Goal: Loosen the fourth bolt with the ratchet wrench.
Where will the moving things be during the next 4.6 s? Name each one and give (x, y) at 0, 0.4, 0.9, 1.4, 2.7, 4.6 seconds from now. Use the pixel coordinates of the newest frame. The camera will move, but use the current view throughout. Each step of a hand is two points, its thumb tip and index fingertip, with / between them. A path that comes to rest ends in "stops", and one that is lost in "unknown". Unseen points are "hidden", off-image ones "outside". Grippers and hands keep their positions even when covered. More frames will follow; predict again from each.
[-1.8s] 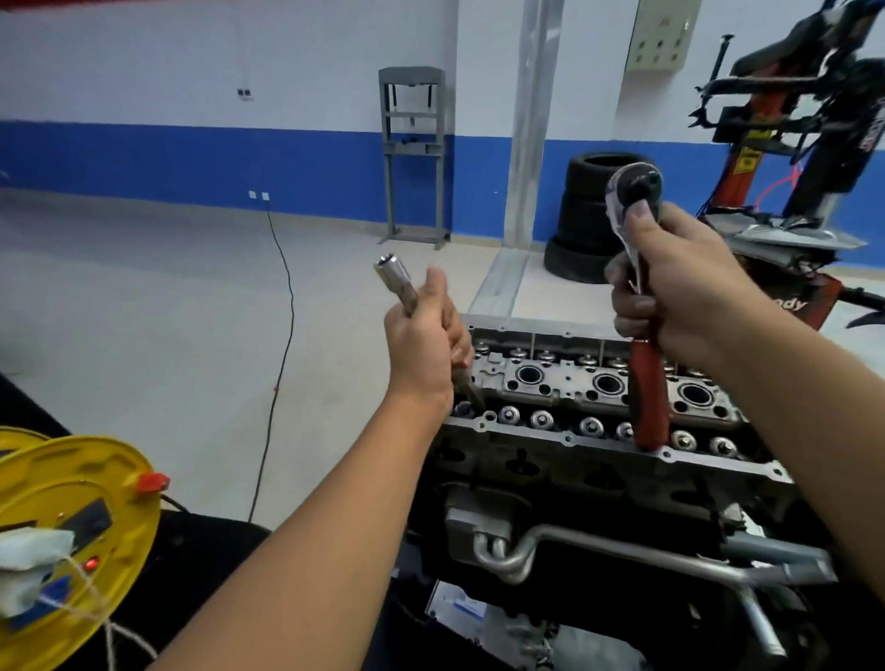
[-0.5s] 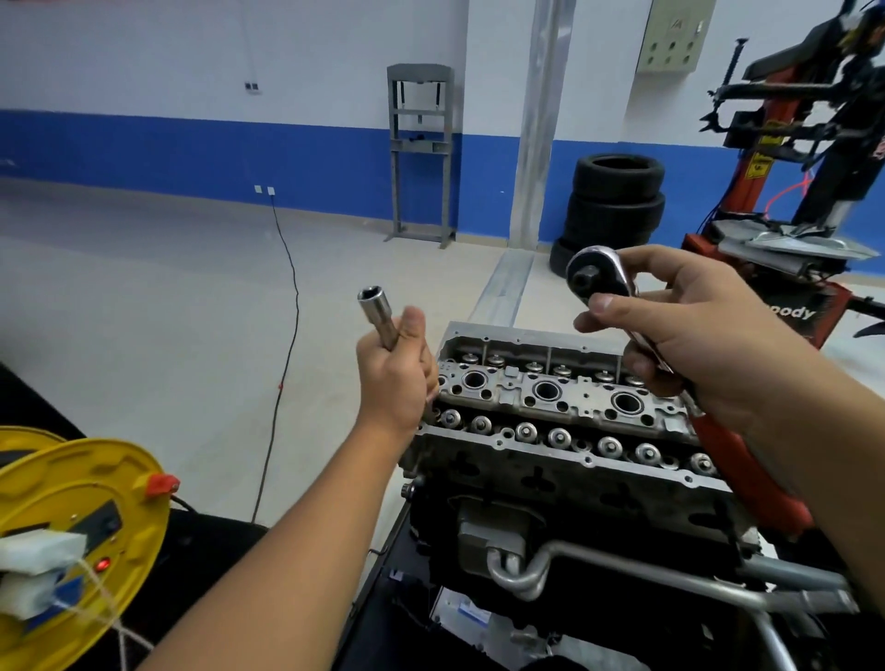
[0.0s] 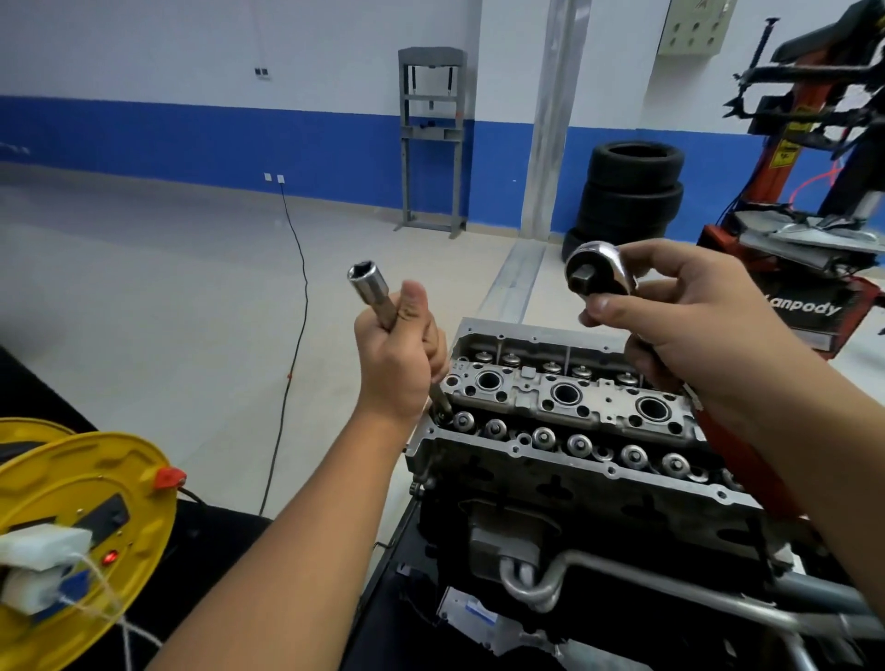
red-handled ratchet wrench: (683, 387) (646, 383) (594, 357) (610, 357) (701, 528) (635, 303)
steel extension bar with socket: (404, 346) (421, 342) (400, 348) (387, 354) (424, 342) (441, 344)
left hand: (414, 279)/(422, 344) (434, 275)/(439, 336) (405, 278)/(413, 339) (377, 285)/(405, 345) (447, 353)/(422, 367) (462, 276)/(476, 279)
right hand: (590, 300)/(595, 262) (527, 296)/(533, 260) (487, 283)/(487, 239) (507, 285)/(508, 243) (632, 427)/(643, 383) (459, 251)/(430, 229)

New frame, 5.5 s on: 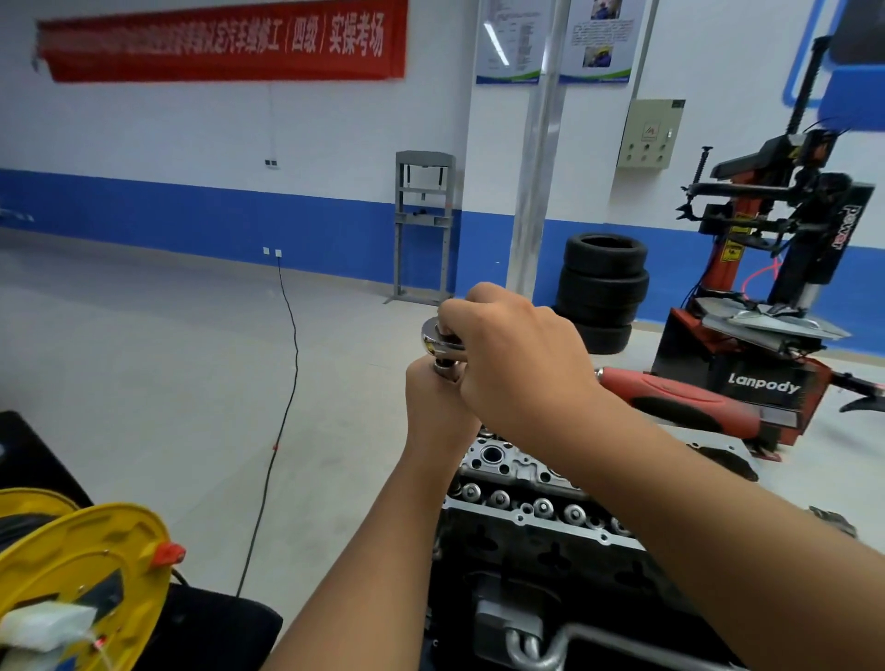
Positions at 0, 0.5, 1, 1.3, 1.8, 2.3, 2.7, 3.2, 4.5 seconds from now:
red-handled ratchet wrench: (597, 376) (582, 369) (597, 346) (586, 331) (573, 379) (585, 345) (586, 338) (571, 322) (504, 306)
left hand: (474, 378)/(472, 392) (471, 379)/(480, 386) (478, 376)/(477, 396) (483, 372)/(466, 395) (459, 363)/(468, 374) (496, 354)/(471, 376) (493, 352)/(502, 365) (490, 347)/(494, 364) (470, 359)/(437, 390)
right hand: (465, 356)/(447, 345) (430, 353)/(454, 345) (445, 340)/(463, 330) (449, 355)/(465, 341) (457, 421)/(428, 333) (594, 339)/(636, 361) (601, 329)/(645, 347) (585, 313)/(621, 325) (526, 296)/(532, 292)

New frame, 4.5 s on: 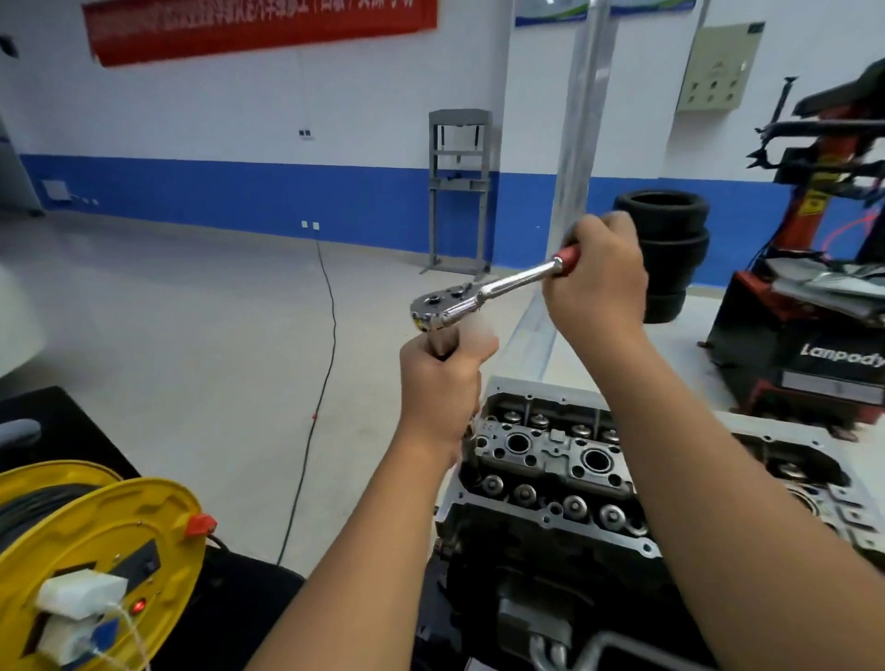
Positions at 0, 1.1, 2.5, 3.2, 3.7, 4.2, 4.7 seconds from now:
red-handled ratchet wrench: (532, 274) (604, 378) (572, 391) (671, 371) (691, 364) (689, 161) (645, 448)
steel extension bar with socket: (454, 404) (454, 407) (475, 405) (478, 411) (481, 402) (459, 401) (455, 403)
left hand: (489, 338)/(450, 375) (488, 323)/(503, 336) (483, 337)/(493, 364) (493, 359)/(500, 382) (498, 344)/(500, 370) (472, 315)/(469, 350) (466, 400)/(463, 392)
right hand: (559, 261)/(566, 256) (450, 334)/(468, 314) (401, 530)/(422, 417) (482, 343)/(485, 311) (496, 300)/(500, 306) (583, 124)/(571, 129) (555, 410)/(559, 408)

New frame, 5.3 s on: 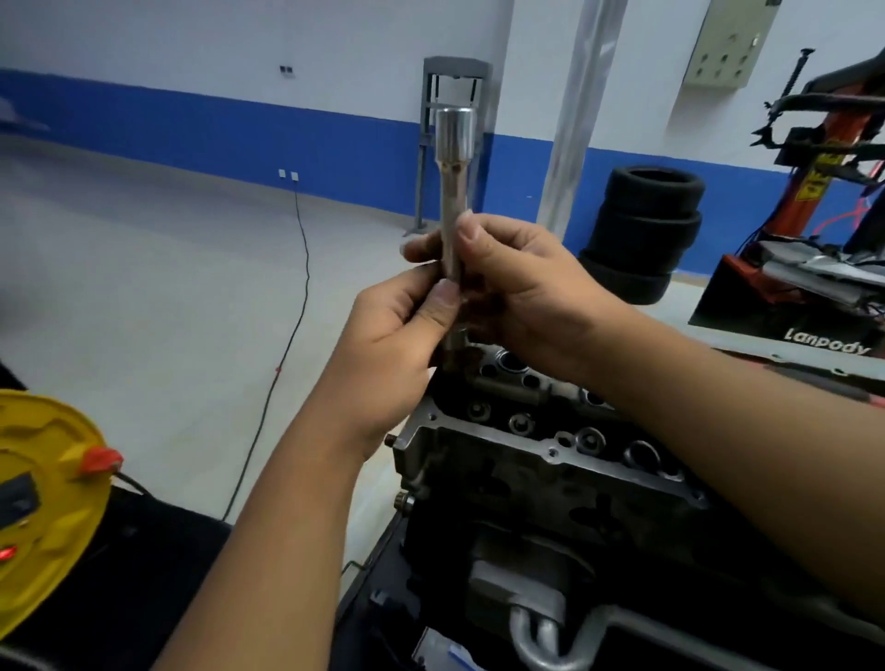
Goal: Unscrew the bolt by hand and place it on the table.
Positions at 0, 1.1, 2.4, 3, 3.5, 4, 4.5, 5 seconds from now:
steel extension bar with socket: (454, 249) (457, 245) (426, 252) (428, 251) (425, 251) (428, 252) (434, 248) (441, 247)
left hand: (452, 279)/(482, 266) (448, 272)/(470, 257) (426, 280)/(461, 262) (424, 289)/(452, 271) (432, 309)/(452, 277) (423, 296)/(451, 273) (439, 296)/(455, 274) (439, 307)/(477, 278)
right hand: (453, 228)/(424, 258) (424, 265)/(426, 285) (426, 260)/(414, 277) (423, 258)/(415, 281) (430, 249)/(413, 278) (423, 262)/(409, 283) (428, 274)/(412, 295) (433, 245)/(419, 276)

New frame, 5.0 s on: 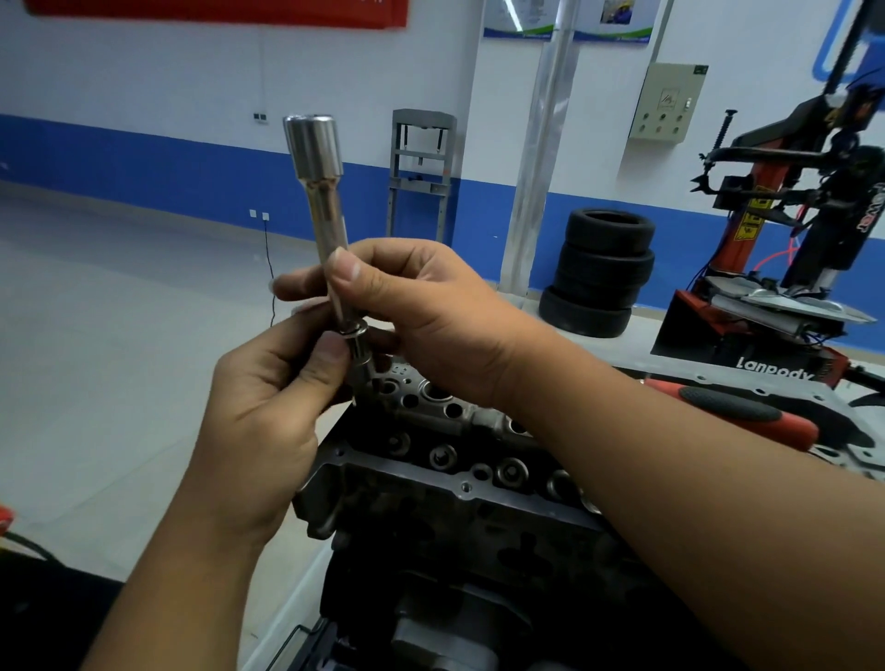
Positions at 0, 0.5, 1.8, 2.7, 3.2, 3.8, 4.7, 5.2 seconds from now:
left hand: (338, 329)/(376, 298) (334, 321)/(372, 297) (338, 335)/(364, 303) (347, 345)/(371, 303) (346, 352)/(364, 304) (369, 367)/(360, 322) (362, 354)/(364, 310) (375, 344)/(356, 309)
right hand: (330, 264)/(313, 296) (326, 272)/(318, 296) (325, 298)/(339, 300) (324, 294)/(316, 312) (324, 286)/(300, 313) (324, 288)/(310, 297) (327, 269)/(326, 284) (318, 281)/(314, 286)

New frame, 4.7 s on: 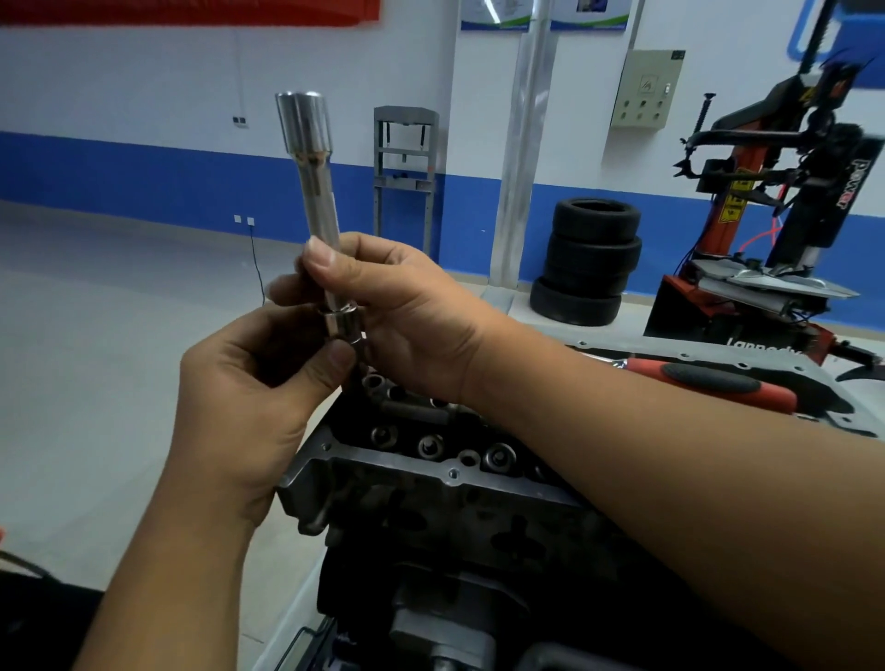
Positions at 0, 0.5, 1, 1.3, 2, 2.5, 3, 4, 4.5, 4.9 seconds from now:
steel extension bar with socket: (326, 246) (303, 244) (315, 244) (323, 242) (321, 245) (337, 243) (317, 240) (330, 244) stops
left hand: (344, 347)/(343, 302) (355, 335)/(335, 301) (330, 314)/(351, 296) (348, 331)/(327, 278) (334, 311)/(354, 284) (334, 299)/(361, 280) (330, 311)/(348, 293) (326, 310)/(358, 278) (328, 318)/(353, 289) (340, 333)/(360, 303)
right hand: (303, 262)/(303, 277) (294, 275)/(291, 280) (304, 264)/(315, 277) (307, 257)/(302, 276) (313, 245)/(300, 275) (317, 241)/(321, 267) (314, 235)/(311, 274) (324, 238)/(314, 271) (321, 240)/(295, 278) (313, 261)/(304, 285)

